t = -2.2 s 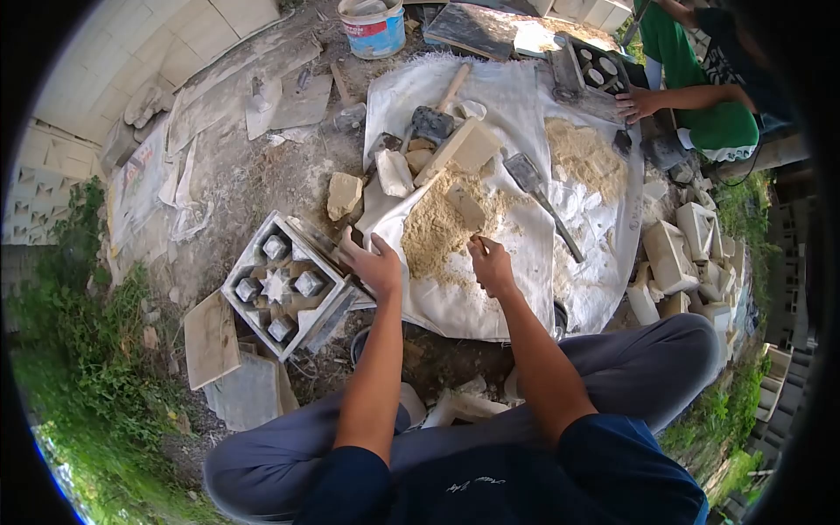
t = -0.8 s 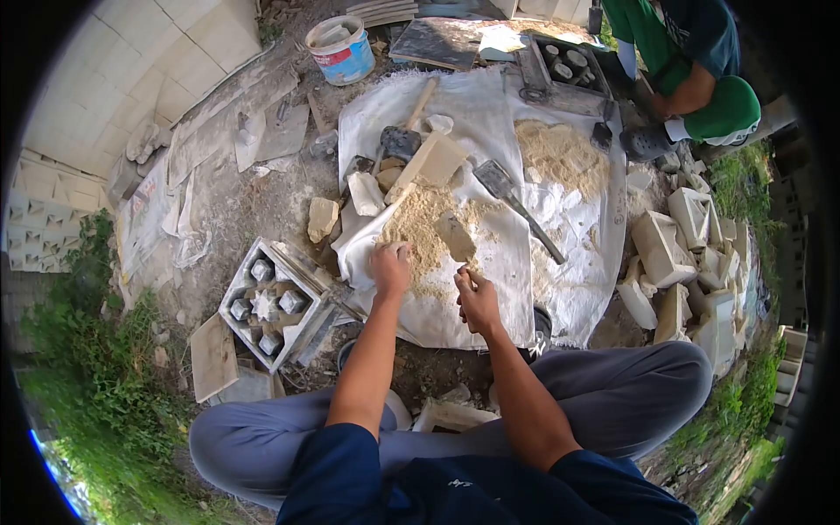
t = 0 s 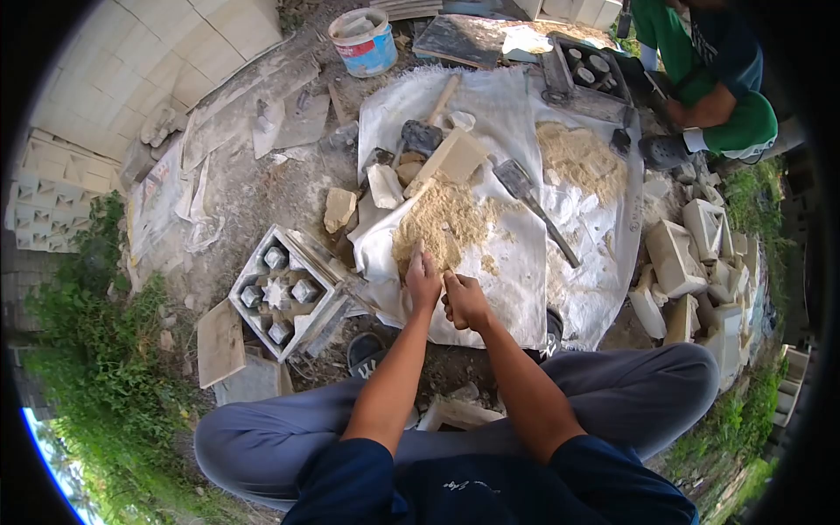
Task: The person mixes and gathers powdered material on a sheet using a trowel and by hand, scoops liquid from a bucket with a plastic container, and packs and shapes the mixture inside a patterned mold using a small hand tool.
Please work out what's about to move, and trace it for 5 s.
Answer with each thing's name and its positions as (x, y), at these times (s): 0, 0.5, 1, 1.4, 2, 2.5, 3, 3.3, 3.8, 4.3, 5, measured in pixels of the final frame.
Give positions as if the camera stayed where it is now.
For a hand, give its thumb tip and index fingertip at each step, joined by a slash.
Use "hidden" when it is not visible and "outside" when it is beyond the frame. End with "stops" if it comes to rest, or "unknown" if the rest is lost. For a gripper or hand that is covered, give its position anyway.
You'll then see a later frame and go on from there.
wooden-handled trowel: (446, 261) (449, 265) (458, 262) (451, 247) (243, 298) (252, 317) (255, 299) (275, 279) (286, 281) (278, 280) (299, 301)
left hand: (426, 252)/(420, 240) (424, 256)/(420, 242) (391, 242)/(395, 232) (362, 221)/(372, 214) (192, 343)/(212, 337) (239, 350)/(244, 335) (233, 340)/(242, 324) (234, 333)/(244, 318) (244, 334)/(244, 313) unknown
right hand: (448, 271)/(443, 287) (457, 276)/(444, 281) (469, 272)/(453, 278) (471, 264)/(455, 274) (262, 302)/(270, 315) (263, 326)/(276, 332) (263, 315)/(277, 314) (283, 302)/(297, 299) (296, 303)/(310, 298) (297, 309)/(300, 291) (329, 331)/(319, 304)

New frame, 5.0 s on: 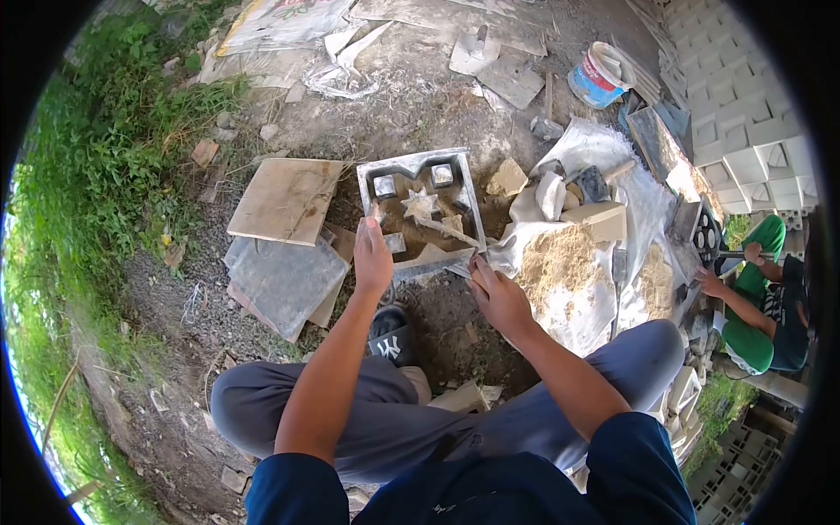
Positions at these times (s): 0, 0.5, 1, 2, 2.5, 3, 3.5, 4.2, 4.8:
wooden-handled trowel: (459, 238) (470, 234) (566, 246) (545, 302) (560, 291) (552, 249) (448, 188) (476, 180) (463, 182)
right hand: (472, 285)/(478, 256) (476, 281)/(481, 249) (556, 282)/(561, 273) (544, 312)/(536, 317) (560, 303)/(547, 305) (557, 275)/(539, 272) (458, 214)/(459, 214) (473, 205)/(476, 204) (463, 217)/(471, 204)

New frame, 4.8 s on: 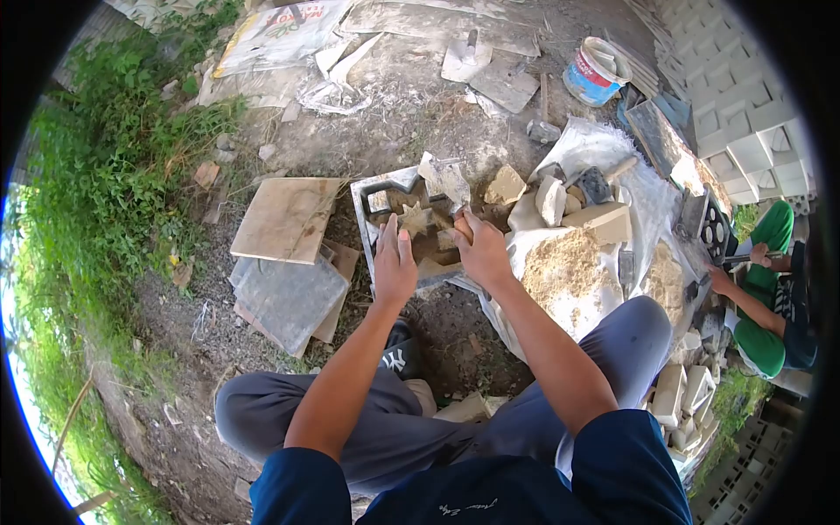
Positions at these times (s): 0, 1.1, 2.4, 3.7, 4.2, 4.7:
wooden-handled trowel: (454, 194) (541, 325) (511, 252) (499, 189) (575, 278) (573, 280)
left hand: (403, 231)/(393, 215) (508, 245)/(503, 216) (423, 229)/(412, 207) (369, 226)/(365, 207) (493, 256)/(491, 222) (502, 238)/(490, 203)
right hand: (456, 230)/(464, 217) (562, 338)/(558, 340) (542, 290)/(536, 281) (503, 247)/(509, 212) (577, 307)/(592, 295) (568, 283)/(575, 269)

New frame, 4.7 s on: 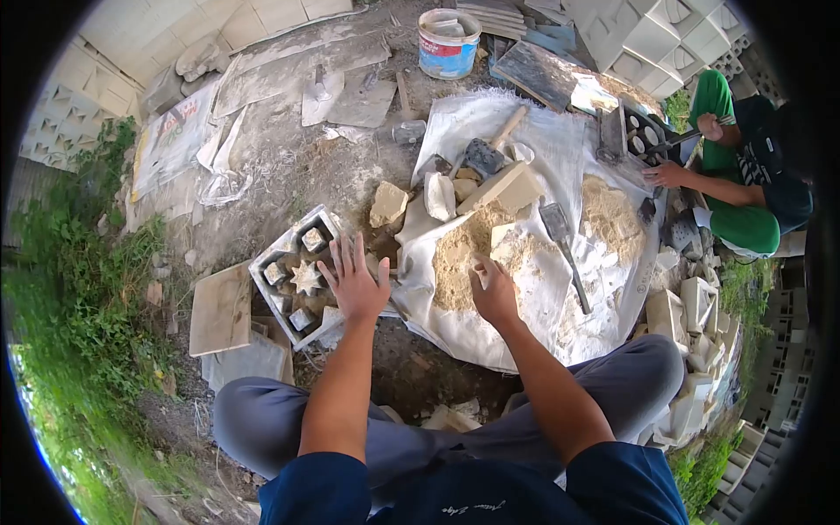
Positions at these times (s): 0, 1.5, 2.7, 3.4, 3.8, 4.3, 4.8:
flat-headed metal tamper: (566, 251) (488, 168) (327, 239) (261, 249) (270, 235) (290, 232) (279, 244)
left hand: (383, 262)/(359, 235) (382, 264)/(355, 237) (333, 322)/(319, 308) (289, 319)/(269, 310) (263, 288)/(257, 290) (267, 280)/(266, 295) (265, 282)/(268, 299)
right hand: (472, 274)/(477, 257) (507, 126)/(500, 127) (136, 275)/(187, 308) (157, 249)/(182, 281) (183, 215)/(205, 240) (210, 205)/(222, 223) (219, 221)/(230, 236)

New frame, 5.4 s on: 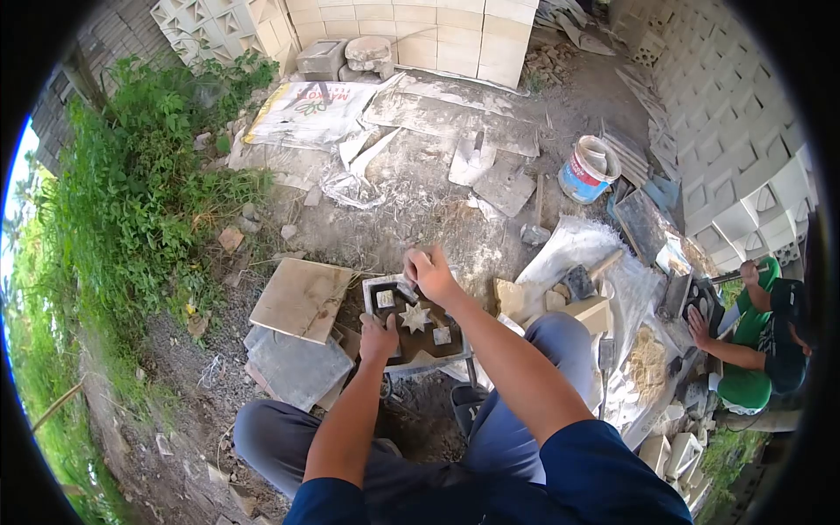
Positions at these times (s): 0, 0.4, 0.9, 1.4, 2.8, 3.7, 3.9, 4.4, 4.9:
flat-headed metal tamper: (409, 281) (415, 285) (390, 278) (382, 280) (413, 292) (416, 297) (419, 288) stops
left hand: (393, 314)/(369, 315) (423, 325)/(386, 287) (409, 337)/(383, 296) (404, 336)/(382, 295) unknown
right hand: (407, 252)/(413, 273) (423, 252)/(433, 276) (392, 242)/(399, 266) (386, 258)/(398, 280) (415, 258)/(428, 290) (437, 268)/(453, 298) (439, 267)/(456, 297) (432, 264)/(451, 293) (425, 247)/(438, 279)

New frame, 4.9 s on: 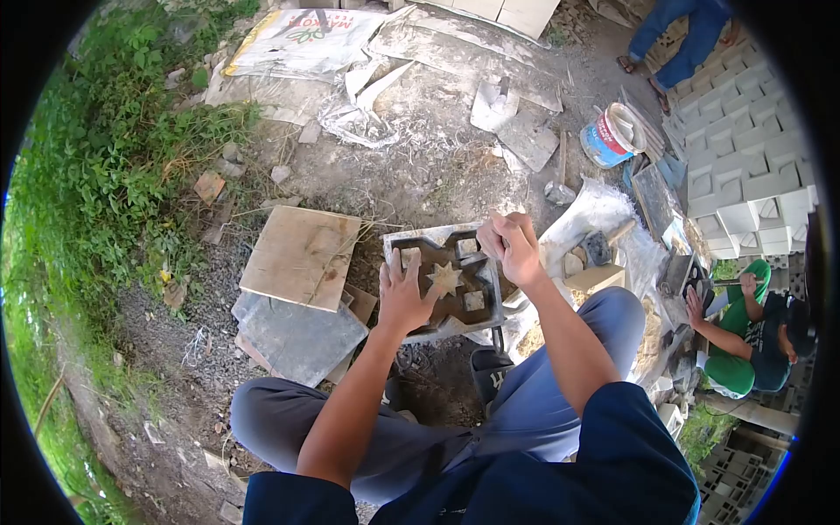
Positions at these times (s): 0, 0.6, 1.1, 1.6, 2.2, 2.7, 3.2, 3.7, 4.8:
flat-headed metal tamper: (480, 255) (487, 265) (488, 270) (496, 269) (484, 271) (489, 264) (490, 265) (494, 265) (483, 270)
left hand: (440, 285)/(416, 247) (435, 296)/(415, 261) (445, 297)/(424, 264) (437, 303)/(418, 269) (431, 303)/(412, 272) (438, 299)/(419, 268) stops
right hand: (494, 208)/(503, 246) (494, 212)/(506, 252) (488, 225)/(503, 260) (539, 227)/(530, 267) (492, 228)/(497, 256) (489, 224)/(491, 254) (502, 223)/(499, 250) (522, 217)/(511, 260) (485, 234)/(483, 248)

